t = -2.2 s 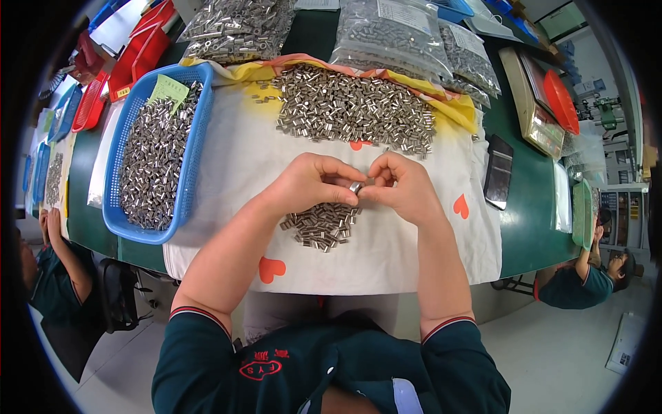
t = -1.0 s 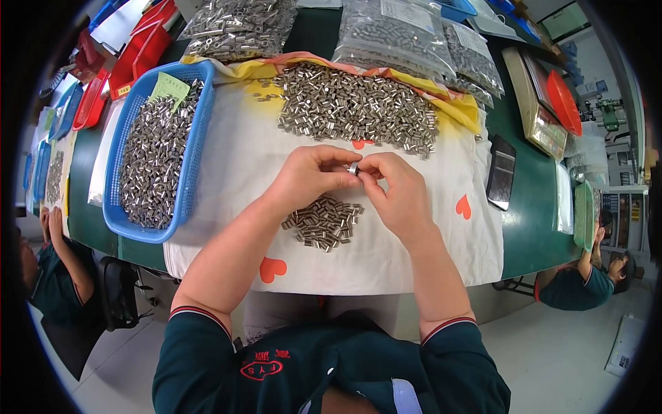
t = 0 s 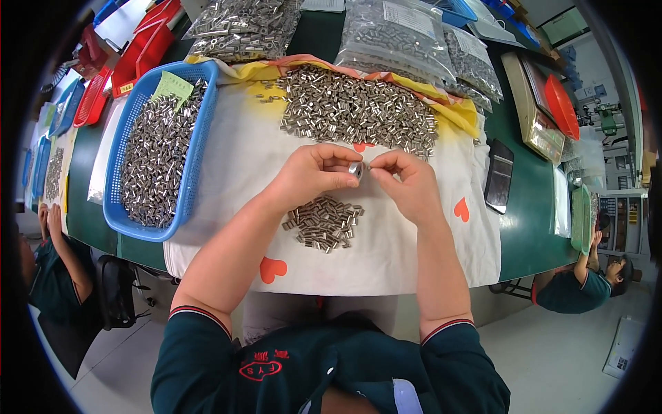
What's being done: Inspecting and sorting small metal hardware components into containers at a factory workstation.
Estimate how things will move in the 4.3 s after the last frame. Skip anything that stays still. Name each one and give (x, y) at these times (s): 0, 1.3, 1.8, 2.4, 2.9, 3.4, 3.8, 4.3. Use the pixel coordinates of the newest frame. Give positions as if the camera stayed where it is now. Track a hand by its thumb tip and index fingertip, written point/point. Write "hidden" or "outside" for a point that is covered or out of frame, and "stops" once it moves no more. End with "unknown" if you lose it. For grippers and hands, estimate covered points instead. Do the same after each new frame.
steel ring gauge: (356, 170) (358, 188) (352, 171) (355, 191) (355, 176) stops
small metal sleeve: hidden (373, 152) (358, 170) hidden hidden hidden hidden hidden
left hand: (355, 182)/(360, 161) (358, 203)/(363, 181) (353, 180)/(358, 161) (355, 203)/(363, 182) (353, 189)/(360, 170) (353, 179)/(358, 160) (354, 181)/(357, 164) (353, 185)/(357, 166)
right hand: (376, 170)/(377, 166) (382, 158)/(383, 154) (369, 175)/(367, 168) (366, 189)/(370, 180) (371, 166)/(372, 159) (366, 178)/(366, 172) stops

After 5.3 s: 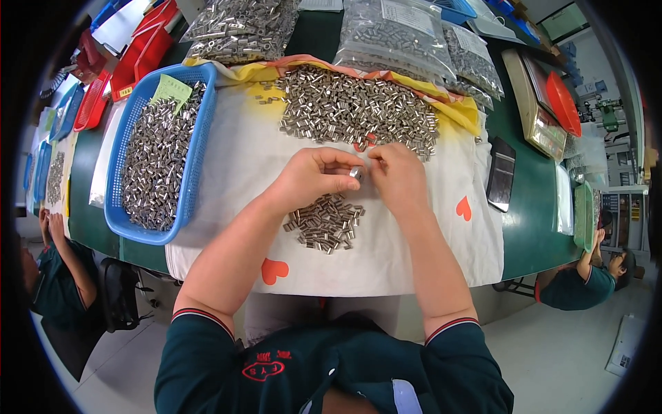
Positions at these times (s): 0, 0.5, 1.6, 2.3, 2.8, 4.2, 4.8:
steel ring gauge: (355, 173) (357, 166) (357, 174) (356, 171) (365, 191) (356, 172) (358, 174)
left hand: (357, 185)/(362, 166) (356, 178)/(359, 159) (356, 186)/(360, 168) (356, 180)/(360, 163) (361, 202)/(368, 183) (356, 182)/(360, 164) (357, 187)/(365, 167)
right hand: (379, 162)/(378, 157) (369, 175)/(370, 166) (371, 181)/(371, 175) (368, 180)/(372, 168) (378, 165)/(381, 160) (367, 179)/(368, 173) (370, 153)/(369, 149)

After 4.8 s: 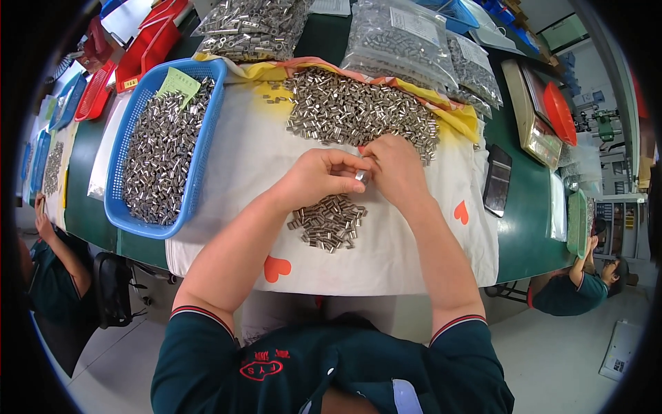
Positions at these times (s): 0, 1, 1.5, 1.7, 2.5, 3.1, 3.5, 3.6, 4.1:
steel ring gauge: (361, 176) (363, 187) (359, 171) (360, 165) (364, 190) (361, 167) (359, 169) (358, 170) (367, 193)
small metal sleeve: hidden hidden hidden hidden hidden (377, 161) (365, 172) (364, 173) hidden
left hand: (359, 188)/(367, 169) (362, 197)/(367, 178) (359, 179)/(365, 161) (358, 174)/(363, 154) (362, 201)/(366, 181) (359, 178)/(365, 160) (359, 179)/(362, 162) (359, 181)/(361, 164) (360, 207)/(366, 188)
right hand: (373, 156)/(372, 152) (377, 176)/(379, 171) (379, 156)/(379, 153) (378, 169)/(376, 162) (379, 175)/(378, 167) (378, 165)/(379, 161) (370, 179)/(373, 173) (372, 180)/(375, 173) (370, 149)/(373, 148)

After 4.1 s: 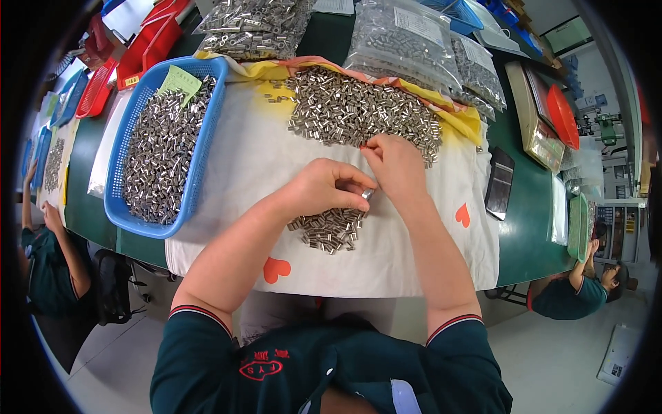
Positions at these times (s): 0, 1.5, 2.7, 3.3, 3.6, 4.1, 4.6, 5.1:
steel ring gauge: (367, 195) (367, 191) (366, 193) (362, 181) (360, 173) (364, 183) (366, 179) (362, 170)
small metal sleeve: hidden hidden hidden hidden hidden hidden (383, 154) (368, 171)
left hand: (360, 209)/(366, 189) (362, 205)/(370, 186) (365, 202)/(370, 184) (359, 194)/(368, 174) (358, 180)/(363, 162) (360, 191)/(366, 175) (362, 188)/(369, 170) (360, 180)/(364, 161)
right hand: (371, 150)/(373, 148) (368, 149)/(369, 145) (375, 187)/(376, 177) (373, 160)/(373, 155) (372, 181)/(371, 173) (372, 186)/(373, 176) (389, 158)/(391, 153) (376, 179)/(375, 172)

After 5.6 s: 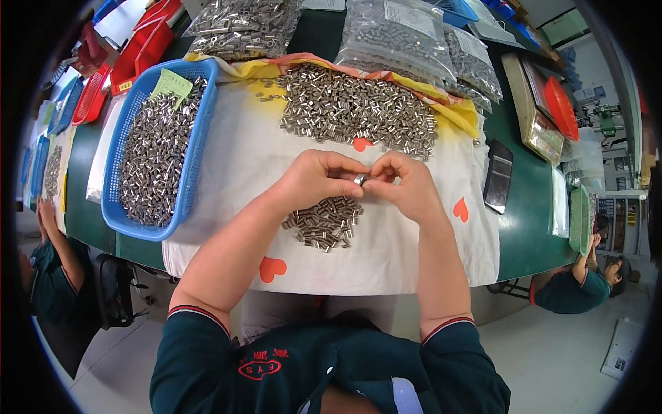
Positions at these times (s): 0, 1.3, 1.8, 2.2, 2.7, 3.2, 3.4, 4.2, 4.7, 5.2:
small metal sleeve: hidden hidden (382, 151) (376, 165) (366, 176) hidden hidden hidden hidden hidden
small metal sleeve: hidden hidden hidden hidden hidden (371, 145) (377, 158) hidden hidden hidden
small metal sleeve: hidden hidden hidden hidden hidden hidden hidden hidden (385, 153) (365, 177)
left hand: (360, 191)/(365, 171) (357, 184)/(361, 166) (357, 193)/(366, 176) (357, 176)/(363, 160) (358, 185)/(362, 168) (357, 202)/(366, 183) (358, 181)/(363, 164) (358, 198)/(363, 181) (357, 197)/(366, 179) (358, 183)/(363, 165)
right hand: (372, 181)/(376, 174) (367, 184)/(374, 179) (386, 154)/(391, 151) (383, 169)/(380, 162) (368, 184)/(373, 174) (379, 149)/(380, 148) (383, 164)/(382, 162) (372, 190)/(375, 184) (391, 153)/(393, 148) (372, 184)/(372, 177)

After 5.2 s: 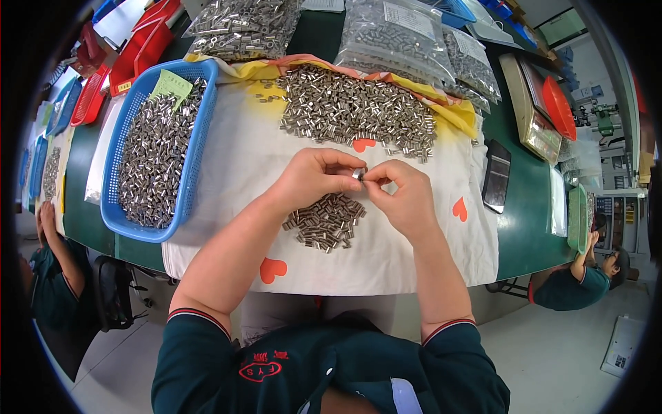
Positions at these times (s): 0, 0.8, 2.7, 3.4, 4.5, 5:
steel ring gauge: (359, 174) (359, 184) (357, 171) (358, 181) (359, 191) (358, 180)
left hand: (357, 184)/(361, 166) (356, 195)/(363, 178) (355, 180)/(359, 164) (357, 192)/(361, 175) (355, 203)/(360, 183) (356, 191)/(362, 175)
right hand: (371, 184)/(371, 177) (391, 158)/(394, 148) (368, 182)/(367, 175) (383, 148)/(383, 143) (397, 171)/(397, 163) (399, 162)/(395, 158)

